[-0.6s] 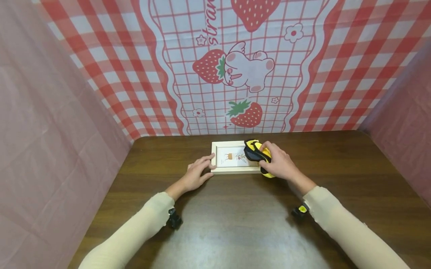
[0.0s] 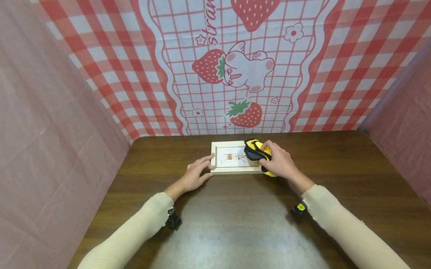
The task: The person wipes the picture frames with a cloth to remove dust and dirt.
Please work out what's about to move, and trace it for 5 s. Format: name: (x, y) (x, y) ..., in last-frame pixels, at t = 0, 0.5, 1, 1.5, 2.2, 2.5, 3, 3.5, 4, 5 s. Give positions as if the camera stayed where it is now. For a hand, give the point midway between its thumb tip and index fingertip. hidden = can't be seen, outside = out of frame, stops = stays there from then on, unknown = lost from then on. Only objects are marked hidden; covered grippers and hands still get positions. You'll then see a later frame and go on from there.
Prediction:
yellow and black cleaning cloth: (259, 155) (260, 149) (259, 142) (258, 142) (259, 147) (259, 150) (260, 156) (260, 156) (259, 151) (259, 143)
right hand: (265, 155) (265, 148) (264, 140) (264, 141) (265, 147) (266, 152) (266, 159) (266, 158) (265, 152) (264, 144)

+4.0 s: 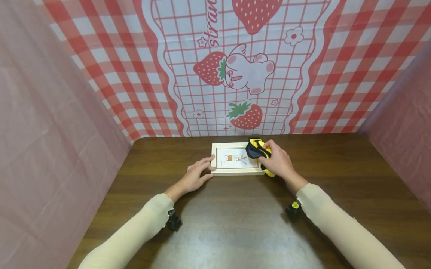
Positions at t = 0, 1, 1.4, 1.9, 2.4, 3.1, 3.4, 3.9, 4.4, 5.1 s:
yellow and black cleaning cloth: (259, 152) (259, 145) (259, 146) (259, 151) (261, 158) (266, 153) (269, 147) (266, 141) (260, 139) (250, 144)
right hand: (265, 153) (264, 146) (264, 148) (266, 154) (267, 160) (271, 152) (274, 147) (271, 141) (267, 139) (259, 145)

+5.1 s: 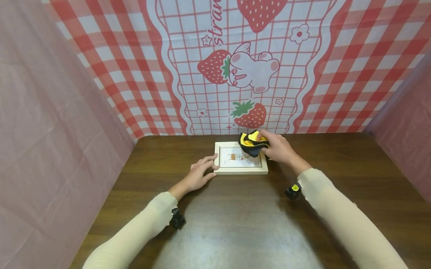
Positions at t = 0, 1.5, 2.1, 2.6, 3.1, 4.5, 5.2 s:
yellow and black cleaning cloth: (254, 143) (246, 146) (235, 147) (224, 147) (228, 148) (246, 146) (236, 146)
right hand: (263, 144) (253, 145) (239, 145) (228, 146) (232, 145) (252, 142) (241, 141)

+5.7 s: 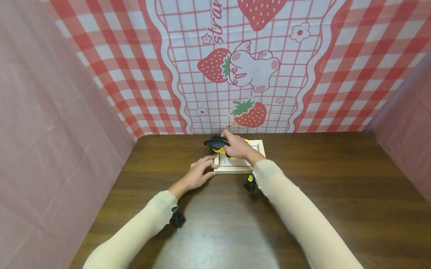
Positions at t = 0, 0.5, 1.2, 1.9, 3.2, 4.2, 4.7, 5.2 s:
yellow and black cleaning cloth: (221, 145) (220, 147) (236, 147) (250, 145) (248, 136) (247, 139) (234, 140) (222, 140)
right hand: (227, 142) (225, 143) (241, 143) (256, 140) (254, 133) (252, 136) (238, 137) (226, 140)

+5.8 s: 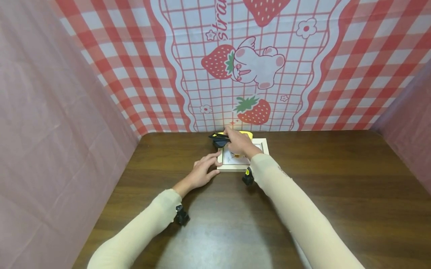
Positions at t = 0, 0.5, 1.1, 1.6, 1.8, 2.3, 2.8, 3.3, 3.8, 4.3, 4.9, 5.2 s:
yellow and black cleaning cloth: (226, 139) (232, 139) (248, 139) (252, 138) (252, 138) (242, 139) (228, 139) (229, 140) (238, 139) (251, 138) (254, 132) (257, 131)
right hand: (231, 140) (235, 139) (253, 136) (257, 136) (255, 137) (245, 137) (232, 141) (232, 140) (241, 139) (254, 138) (260, 128) (265, 128)

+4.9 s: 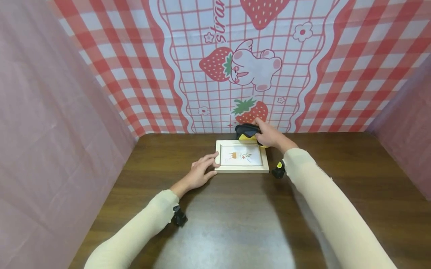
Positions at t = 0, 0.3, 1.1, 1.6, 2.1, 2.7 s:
yellow and black cleaning cloth: (251, 134) (255, 133) (267, 138) (281, 140) (287, 147) (291, 155)
right hand: (258, 130) (262, 129) (276, 134) (291, 137) (295, 146) (296, 166)

